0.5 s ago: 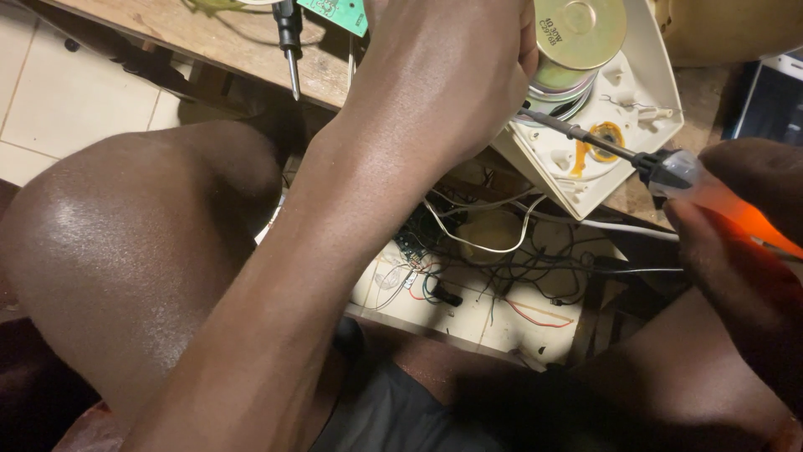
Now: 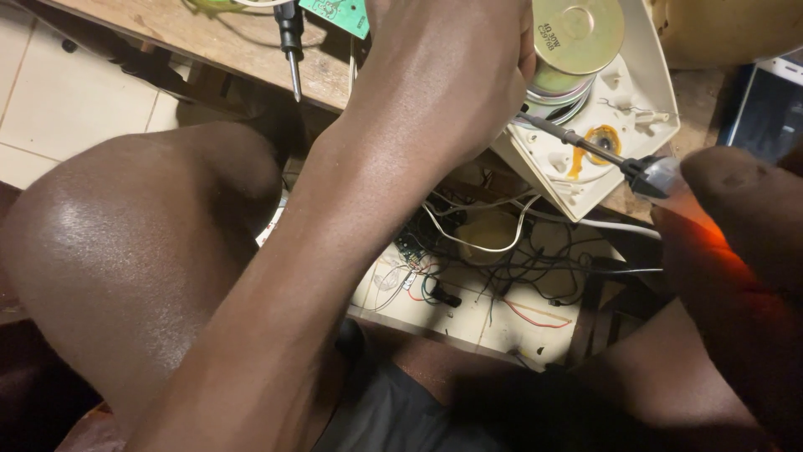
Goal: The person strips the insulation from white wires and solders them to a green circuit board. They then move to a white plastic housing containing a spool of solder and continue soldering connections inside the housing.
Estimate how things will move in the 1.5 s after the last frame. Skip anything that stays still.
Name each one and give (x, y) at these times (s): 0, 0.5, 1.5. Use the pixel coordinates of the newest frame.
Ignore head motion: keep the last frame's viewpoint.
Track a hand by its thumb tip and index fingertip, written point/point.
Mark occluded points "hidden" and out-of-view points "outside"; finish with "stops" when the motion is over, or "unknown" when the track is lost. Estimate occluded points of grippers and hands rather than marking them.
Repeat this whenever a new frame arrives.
soldering iron with glowing orange handle: (667, 185) (663, 196) (663, 227)
left hand: (483, 51)/(496, 67) (484, 47)/(497, 73) (483, 54)/(505, 82)

